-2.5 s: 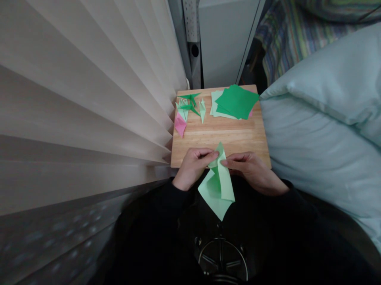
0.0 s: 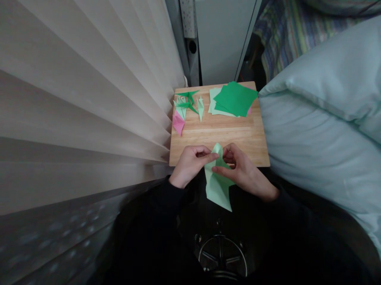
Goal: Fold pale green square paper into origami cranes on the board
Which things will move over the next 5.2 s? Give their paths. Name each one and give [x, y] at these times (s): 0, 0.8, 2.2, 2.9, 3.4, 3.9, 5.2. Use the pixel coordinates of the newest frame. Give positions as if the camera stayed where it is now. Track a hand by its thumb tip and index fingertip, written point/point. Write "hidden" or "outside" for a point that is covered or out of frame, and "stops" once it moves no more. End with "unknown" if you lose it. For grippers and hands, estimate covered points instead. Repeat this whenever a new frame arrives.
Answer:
creased pale green origami paper: [218, 181] [226, 169] [213, 146] [211, 150] [210, 150] [216, 151] [216, 153]
left hand: [225, 155]/[213, 161] [218, 163]/[221, 156] [210, 144]/[210, 128] [209, 145]/[210, 129] [214, 148]/[211, 128] [218, 153]/[214, 131] [218, 153]/[214, 134]
right hand: [213, 167]/[223, 159] [229, 154]/[234, 157] [224, 148]/[214, 135] [220, 152]/[212, 137] [212, 156]/[211, 138] [220, 144]/[214, 130] [222, 147]/[215, 131]

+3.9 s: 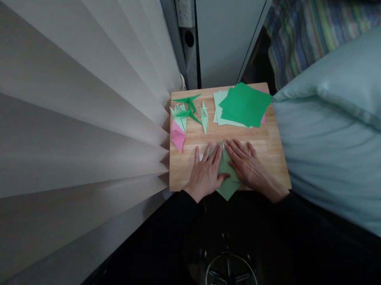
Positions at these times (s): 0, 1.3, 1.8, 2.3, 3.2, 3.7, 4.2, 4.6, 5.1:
right hand: [230, 161]/[223, 145] [233, 164]/[223, 146] [233, 165]/[222, 148] [234, 163]/[222, 150] [231, 157]/[221, 145] [230, 158]/[220, 146] [230, 161]/[219, 153] [229, 163]/[222, 149] [232, 165]/[221, 154]

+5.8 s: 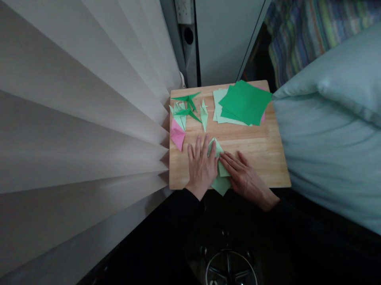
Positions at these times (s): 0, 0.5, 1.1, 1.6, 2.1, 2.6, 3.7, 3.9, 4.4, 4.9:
creased pale green origami paper: [219, 169] [221, 169] [221, 169] [221, 169] [221, 169] [219, 169] [228, 178] [231, 182] [227, 188] [225, 191]
left hand: [218, 157]/[216, 141] [219, 160]/[221, 147] [219, 159]/[220, 146] [217, 158]/[219, 144] [216, 155]/[217, 142] [212, 150]/[214, 137] [222, 158]/[218, 163] [226, 158]/[219, 164] [234, 153]/[227, 156] [233, 155]/[226, 158]
right hand: [229, 175]/[218, 159] [229, 170]/[215, 168] [228, 172]/[215, 161] [229, 172]/[216, 160] [229, 172]/[214, 164] [231, 173]/[217, 161] [227, 163]/[218, 160] [224, 162]/[224, 162] [226, 160]/[230, 166] [225, 164]/[227, 169]

